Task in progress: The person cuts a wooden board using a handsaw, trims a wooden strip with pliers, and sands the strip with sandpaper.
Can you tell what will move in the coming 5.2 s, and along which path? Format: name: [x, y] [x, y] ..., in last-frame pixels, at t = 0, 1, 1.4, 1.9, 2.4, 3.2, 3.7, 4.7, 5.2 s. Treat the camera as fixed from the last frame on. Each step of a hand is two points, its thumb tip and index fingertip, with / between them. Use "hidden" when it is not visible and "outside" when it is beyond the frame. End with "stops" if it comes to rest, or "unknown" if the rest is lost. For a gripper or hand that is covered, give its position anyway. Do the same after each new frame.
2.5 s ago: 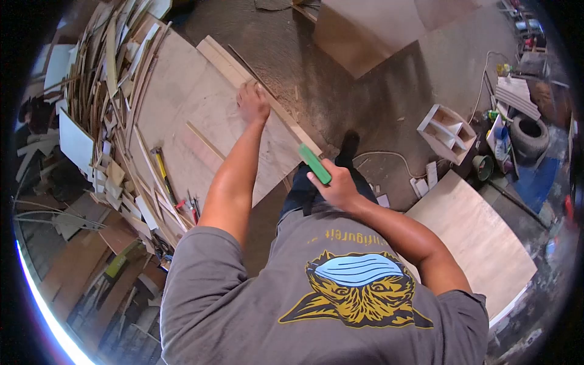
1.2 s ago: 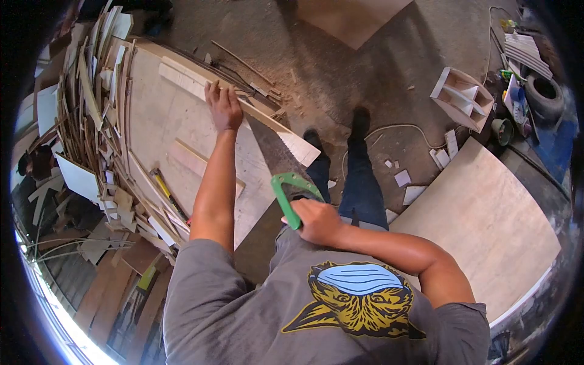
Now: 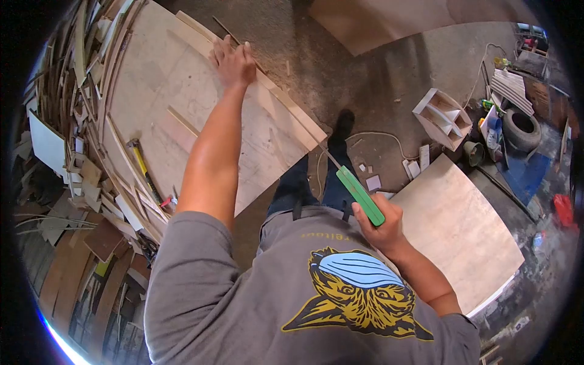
handsaw with green handle: [341, 171] [305, 143] [343, 171] [320, 143] [318, 145] [307, 134] [336, 162] [337, 161] [302, 127]
right hand: [355, 206]/[366, 209] [317, 176]/[331, 182] [356, 206]/[368, 209] [328, 169]/[343, 177] [325, 170]/[341, 177] [311, 156]/[327, 161] [348, 192]/[359, 195] [349, 189]/[364, 196] [309, 149]/[323, 154]

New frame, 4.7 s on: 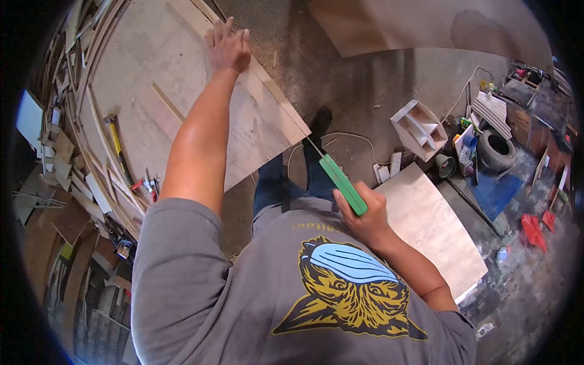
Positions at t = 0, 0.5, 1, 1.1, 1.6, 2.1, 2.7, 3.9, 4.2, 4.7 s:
handsaw with green handle: [326, 162] [295, 124] [328, 167] [329, 171] [308, 145] [272, 105] [284, 113] [301, 128] [278, 111] [296, 107]
long narrow wooden board: [246, 64] [245, 68] [248, 67] [248, 66] [236, 52] [231, 52] [235, 52] stops
left hand: [247, 33]/[243, 29] [248, 34]/[245, 32] [249, 32]/[246, 29] [250, 32]/[247, 30] [243, 25]/[234, 13] [233, 26]/[233, 15] [243, 25]/[238, 14] [246, 26]/[232, 13] [240, 25]/[229, 12] [233, 20]/[231, 10]
right hand: [335, 190]/[348, 198] [300, 146]/[312, 153] [334, 198]/[345, 203] [338, 202]/[348, 206] [319, 180]/[329, 185] [276, 127]/[288, 135] [293, 138]/[304, 145] [308, 157]/[321, 165] [283, 138]/[300, 146] [305, 131]/[317, 140]

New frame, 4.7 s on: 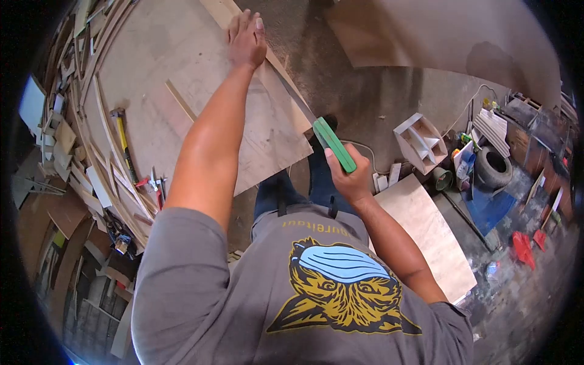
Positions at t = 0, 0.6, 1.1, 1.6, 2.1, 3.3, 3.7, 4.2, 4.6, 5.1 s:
handsaw with green handle: [320, 126] [327, 139] [330, 159] [349, 183] [352, 175] [317, 104] [328, 128] [365, 189] [341, 114] [360, 124]
long narrow wooden board: [261, 60] [263, 61] [266, 62] [267, 65] hidden [266, 63] [266, 68] [267, 67] [277, 62] [318, 85]
left hand: [259, 25]/[257, 13] [264, 28]/[256, 13] [267, 30]/[254, 15] [273, 32]/[256, 15] unknown
right hand: [328, 151]/[337, 160] [333, 166]/[344, 174] [334, 186]/[344, 194] [354, 216]/[365, 223] [360, 206]/[370, 214] [325, 121]/[333, 128] [333, 152]/[342, 159] [374, 220]/[380, 224] [362, 132]/[363, 143] [372, 146]/[376, 154]

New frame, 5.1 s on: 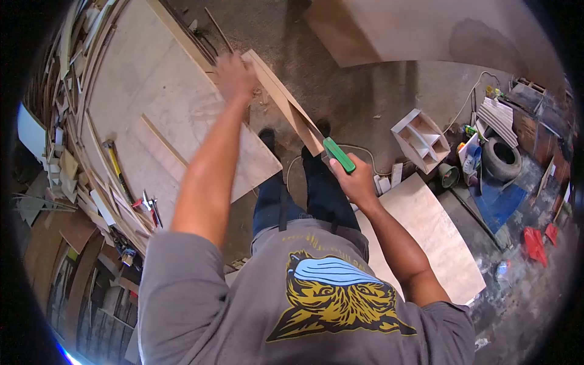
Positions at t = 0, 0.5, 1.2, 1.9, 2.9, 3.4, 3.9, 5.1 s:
handsaw with green handle: [320, 137] [369, 155] [319, 211] [282, 203] [283, 205] [283, 212] [283, 215] [294, 229]
long narrow wooden board: [281, 99] [321, 90] [242, 97] [228, 108] [228, 102] [230, 104] [229, 103] [240, 116]
left hand: [250, 62]/[234, 50] [332, 121]/[332, 129] [270, 147]/[274, 149] [246, 148]/[240, 149] [233, 88]/[228, 71] [235, 90]/[227, 72] [236, 90]/[228, 73] [249, 109]/[241, 91]
right hand: [334, 161]/[342, 168] [375, 182]/[379, 188] [330, 247]/[338, 247] [289, 244]/[304, 244] [288, 244]/[301, 241] [288, 244]/[301, 242] [288, 245]/[301, 243] [299, 256]/[312, 254]

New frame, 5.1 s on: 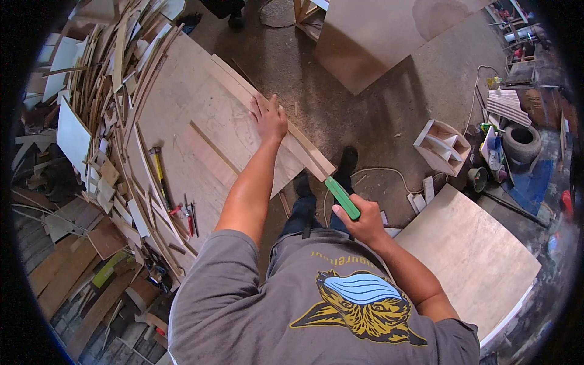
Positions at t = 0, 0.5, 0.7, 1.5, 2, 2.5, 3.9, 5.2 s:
handsaw with green handle: [328, 180] [326, 184] [322, 183] [324, 166] [325, 161] [328, 158] [305, 140] [314, 145]
long narrow wooden board: [274, 115] [274, 117] [274, 116] [269, 111] [270, 110] [260, 102] stops
left hand: [281, 107]/[274, 95] [282, 109]/[275, 97] [281, 109]/[274, 97] [276, 97]/[262, 87] [272, 94]/[262, 84] [264, 86]/[255, 76] stops
right hand: [336, 208]/[349, 210] [332, 210]/[345, 213] [328, 211]/[343, 215] [333, 191]/[342, 182] [336, 186]/[346, 185] [341, 184]/[349, 184] [312, 162]/[325, 164] [321, 167]/[333, 171]

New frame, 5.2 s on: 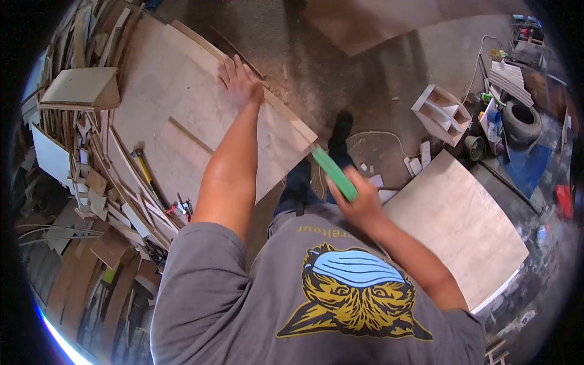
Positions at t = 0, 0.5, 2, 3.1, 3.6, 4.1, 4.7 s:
handsaw with green handle: [319, 154] [326, 166] [339, 184] [318, 168] [344, 182] [334, 184] [303, 149]
left hand: [246, 66]/[235, 53] [247, 67]/[236, 55] [245, 67]/[236, 55] [248, 67]/[236, 56] [260, 69]/[245, 57] [256, 71]/[245, 58] [252, 68]/[242, 54]
right hand: [329, 183]/[342, 185] [337, 196]/[350, 197] [350, 216]/[360, 214] [332, 200]/[345, 202] [354, 214]/[364, 215] [345, 218]/[359, 221] [312, 178]/[324, 179]

